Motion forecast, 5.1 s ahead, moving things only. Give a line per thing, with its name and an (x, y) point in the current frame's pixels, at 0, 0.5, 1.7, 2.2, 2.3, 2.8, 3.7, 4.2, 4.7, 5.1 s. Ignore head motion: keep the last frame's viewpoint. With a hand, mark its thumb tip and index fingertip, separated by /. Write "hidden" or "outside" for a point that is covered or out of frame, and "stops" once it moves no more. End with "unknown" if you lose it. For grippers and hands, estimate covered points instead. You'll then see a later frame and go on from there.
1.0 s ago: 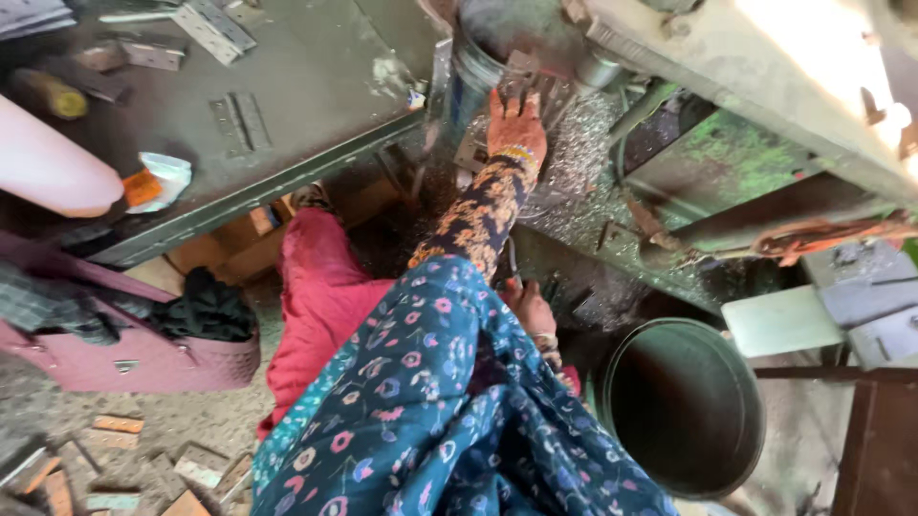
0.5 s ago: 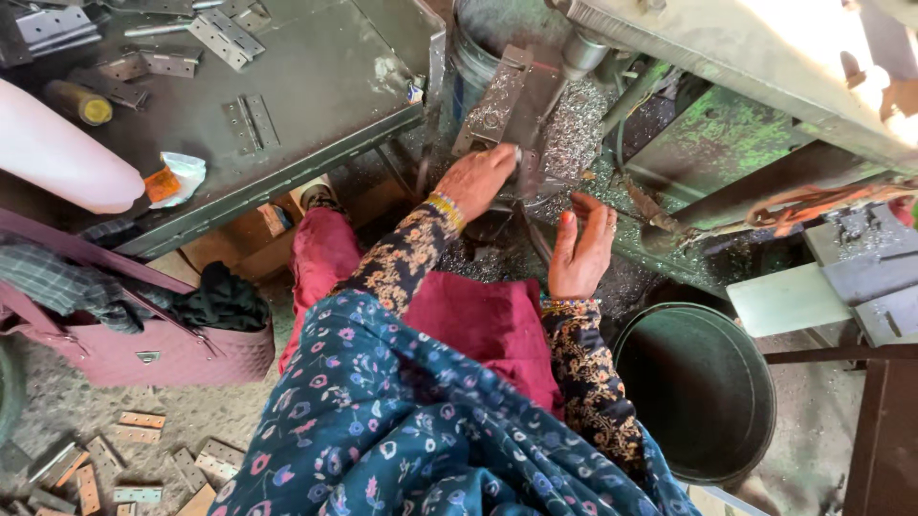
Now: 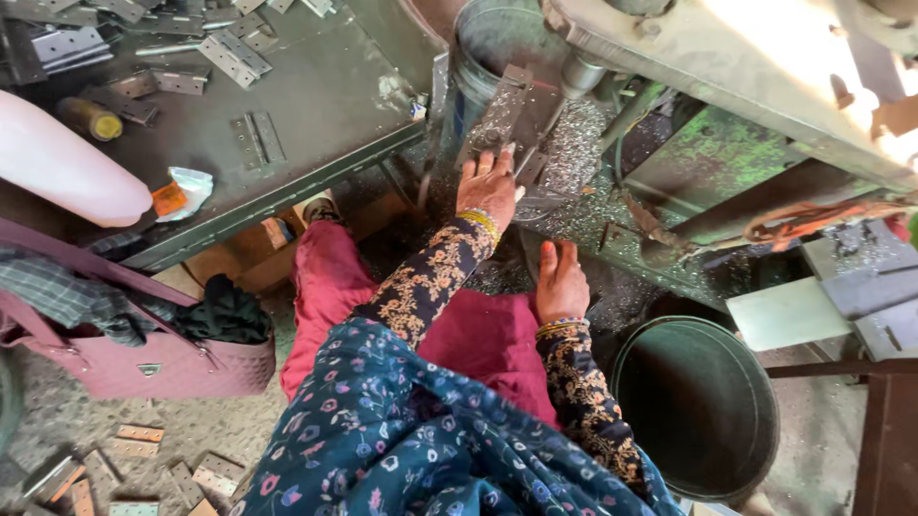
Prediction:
grey metal hinge: (258, 140) (258, 140) (258, 140) (268, 142) (286, 141) (396, 99) (530, 146) (528, 123) (534, 117) (536, 112)
grey metal hinge: (531, 126) (532, 116) (543, 110) (542, 110) (542, 110) (542, 110) (542, 110) hidden hidden hidden
bent metal lever handle: (532, 258) (518, 261) (522, 287) (539, 255) (539, 255) (539, 255) (524, 264) (524, 256) stops
left hand: (519, 184)/(510, 166) (522, 167)/(517, 162) (538, 134)/(531, 115) (313, 135)/(259, 121) (310, 136)/(264, 115) (391, 126)/(381, 106) (528, 171)/(521, 165) (528, 166)/(522, 160) (533, 152)/(526, 148) (530, 143)/(528, 130)
right hand: (550, 244)/(560, 243) (525, 276)/(546, 274) (523, 281)/(540, 281) (582, 240)/(586, 230) (580, 219)/(579, 216) (573, 228)/(570, 234) (525, 272)/(544, 279) (530, 275)/(550, 276) (531, 288)/(540, 270) (523, 285)/(551, 280)

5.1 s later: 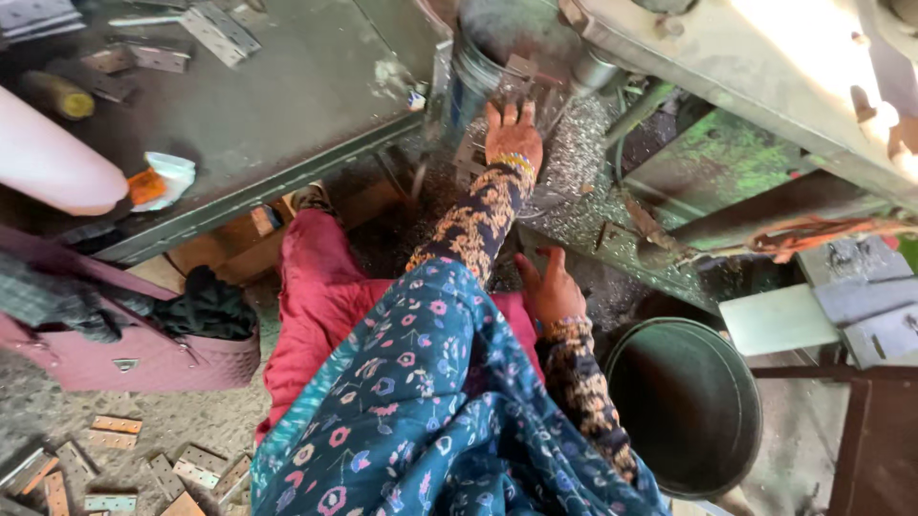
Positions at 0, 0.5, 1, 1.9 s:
left hand: (529, 135)/(527, 120) (525, 160)/(522, 144) (550, 158)/(544, 147) (530, 151)/(526, 139)
right hand: (516, 279)/(544, 275) (546, 244)/(573, 231) (560, 217)/(576, 209) (518, 276)/(545, 275)

